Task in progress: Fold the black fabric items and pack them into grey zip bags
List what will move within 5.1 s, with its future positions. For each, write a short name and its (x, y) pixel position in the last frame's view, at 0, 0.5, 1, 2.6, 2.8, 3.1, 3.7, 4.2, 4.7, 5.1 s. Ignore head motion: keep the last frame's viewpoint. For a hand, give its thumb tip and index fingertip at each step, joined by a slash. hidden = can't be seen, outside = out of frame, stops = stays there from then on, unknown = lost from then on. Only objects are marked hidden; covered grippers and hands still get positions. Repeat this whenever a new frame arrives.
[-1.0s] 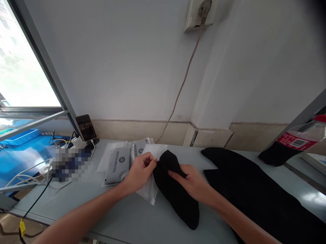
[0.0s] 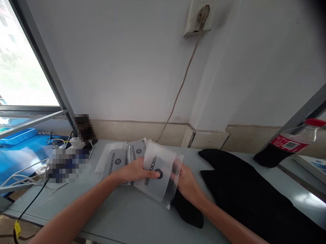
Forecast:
black fabric item: (184, 205) (163, 151) (175, 157) (170, 169) (170, 171) (167, 178) (168, 180) (167, 174) (162, 184) (159, 177)
frosted grey ROCKBROS zip bag: (159, 174) (143, 148) (155, 163) (157, 174) (158, 176) (162, 179) (163, 182) (161, 177) (164, 184) (161, 177)
left hand: (161, 174)/(161, 170) (146, 147)/(145, 146) (153, 154)/(154, 155) unknown
right hand: (163, 168)/(159, 160) (175, 154)/(166, 161) (175, 155)/(170, 154) (166, 166)/(162, 162) (164, 169)/(161, 165) (164, 169)/(161, 164) (166, 181)/(160, 175) (166, 164)/(170, 173) (164, 174)/(157, 174) (167, 165)/(161, 158)

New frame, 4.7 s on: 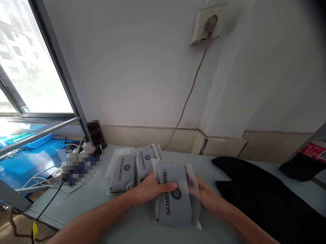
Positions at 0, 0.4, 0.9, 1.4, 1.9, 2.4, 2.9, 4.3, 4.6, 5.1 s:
black fabric item: (174, 194) (171, 186) (159, 169) (174, 195) (179, 193) (185, 225) (183, 191) hidden hidden hidden
frosted grey ROCKBROS zip bag: (176, 194) (174, 185) (161, 169) (176, 194) (181, 193) (188, 223) (187, 192) (127, 172) stops
frosted zip bag with barcode label: (116, 159) (116, 159) (116, 159) (116, 159) (116, 159) (116, 159) (116, 159) (117, 156) (122, 143) (164, 164)
left hand: (176, 182)/(175, 180) (168, 168)/(168, 169) (149, 151)/(151, 152) (162, 177)/(155, 176) (164, 170)/(163, 165) (170, 174)/(170, 173) (166, 172)/(159, 178) (120, 149)/(118, 145) (116, 137)/(114, 137) (154, 176)/(156, 179)
right hand: (177, 183)/(169, 182) (179, 173)/(171, 165) (178, 172)/(173, 168) (184, 175)/(186, 180) (184, 163)/(186, 166) (176, 178)/(181, 183) (189, 160)/(195, 167) (173, 179)/(174, 188) (173, 179)/(174, 188) (194, 159)/(172, 173)

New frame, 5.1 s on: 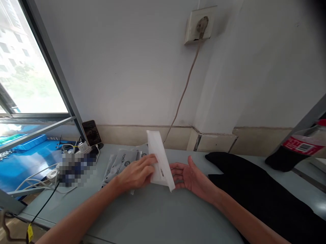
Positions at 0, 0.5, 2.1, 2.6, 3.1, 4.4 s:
frosted zip bag with barcode label: (160, 160) (168, 169) (171, 171) stops
black fabric item: (262, 199) (262, 199) (266, 216) (257, 221) (236, 216) (228, 204)
left hand: (150, 173)/(152, 176) (155, 166)/(158, 165) (162, 179)/(165, 175) (170, 187)/(193, 189) (188, 175)/(182, 176) (209, 214)/(209, 201)
right hand: (188, 155)/(168, 169) (179, 158)/(175, 160) (212, 155)/(212, 155) (221, 166)/(228, 164) (218, 159)/(222, 158) (235, 197)/(231, 197)

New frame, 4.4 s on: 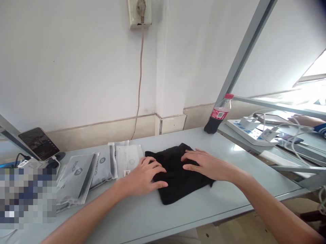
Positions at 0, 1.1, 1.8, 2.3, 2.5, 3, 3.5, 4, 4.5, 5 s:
frosted zip bag with barcode label: (129, 160) (129, 160) (129, 160) (129, 160) (129, 160) (129, 170) (127, 171) (127, 165) (126, 170) (128, 170)
black fabric item: (178, 174) (172, 167) (168, 162) (160, 160) (158, 167) (160, 151) (164, 170) (160, 171) stops
left hand: (168, 187)/(169, 175) (151, 152)/(150, 156) (159, 159)/(155, 148) (152, 152)/(150, 145) (148, 150)/(141, 145) (146, 164)/(140, 165) (138, 162)/(137, 166) (138, 155)/(134, 161) stops
right hand: (185, 165)/(184, 166) (180, 150)/(180, 155) (161, 156)/(159, 149) (155, 156)/(150, 148) (150, 155)/(150, 157) (158, 140)/(156, 141) (151, 153)/(151, 152) (150, 151)/(148, 147) (147, 157)/(146, 153) (149, 155)/(148, 150)

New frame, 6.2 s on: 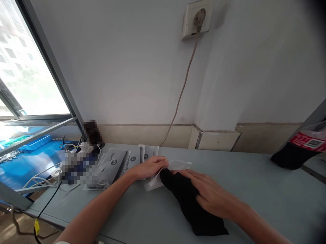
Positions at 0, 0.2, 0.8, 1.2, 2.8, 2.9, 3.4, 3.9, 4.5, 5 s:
frosted zip bag with barcode label: (163, 173) (161, 174) (162, 168) (165, 172) (166, 172) (167, 172) (172, 171) (182, 171) (176, 173) (156, 156)
black fabric item: (193, 204) (193, 206) (201, 210) (202, 211) hidden (195, 193) (198, 206) (203, 208) (196, 205) (175, 168)
left hand: (172, 162)/(162, 170) (172, 162)/(162, 169) (167, 162)/(160, 167) (173, 165)/(164, 172) (171, 165)/(170, 172) (172, 166)/(171, 172) (177, 169)/(176, 175) (179, 166)/(177, 158) (178, 175)/(177, 164) (159, 152)/(158, 151)
right hand: (198, 192)/(172, 173) (196, 193)/(170, 175) (193, 186)/(177, 182) (202, 190)/(172, 175) unknown

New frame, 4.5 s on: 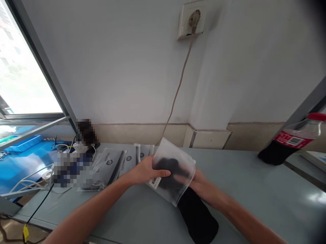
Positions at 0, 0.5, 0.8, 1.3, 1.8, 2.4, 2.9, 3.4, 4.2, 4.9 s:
frosted zip bag with barcode label: (171, 172) (152, 156) (155, 156) (152, 153) (161, 160) (162, 161) (166, 167) (174, 188) (168, 183) (174, 183)
black fabric item: (190, 202) (170, 167) (172, 159) (169, 155) (178, 160) (179, 158) (177, 166) (180, 188) (172, 183) (174, 183)
left hand: (173, 174)/(173, 163) (155, 152)/(154, 150) (156, 153)/(154, 148) (153, 152)/(150, 147) (161, 158)/(157, 150) (162, 159)/(158, 149) (163, 160)/(166, 159) (159, 156)/(162, 167) (159, 152)/(168, 156) (162, 157)/(167, 153)
right hand: (173, 172)/(165, 163) (176, 171)/(172, 163) (189, 151)/(184, 152) (182, 157)/(180, 167) (180, 162)/(176, 150) (179, 163)/(172, 160) (177, 165)/(173, 153) (182, 191)/(171, 178) (172, 178)/(169, 170) (175, 174)/(175, 176)

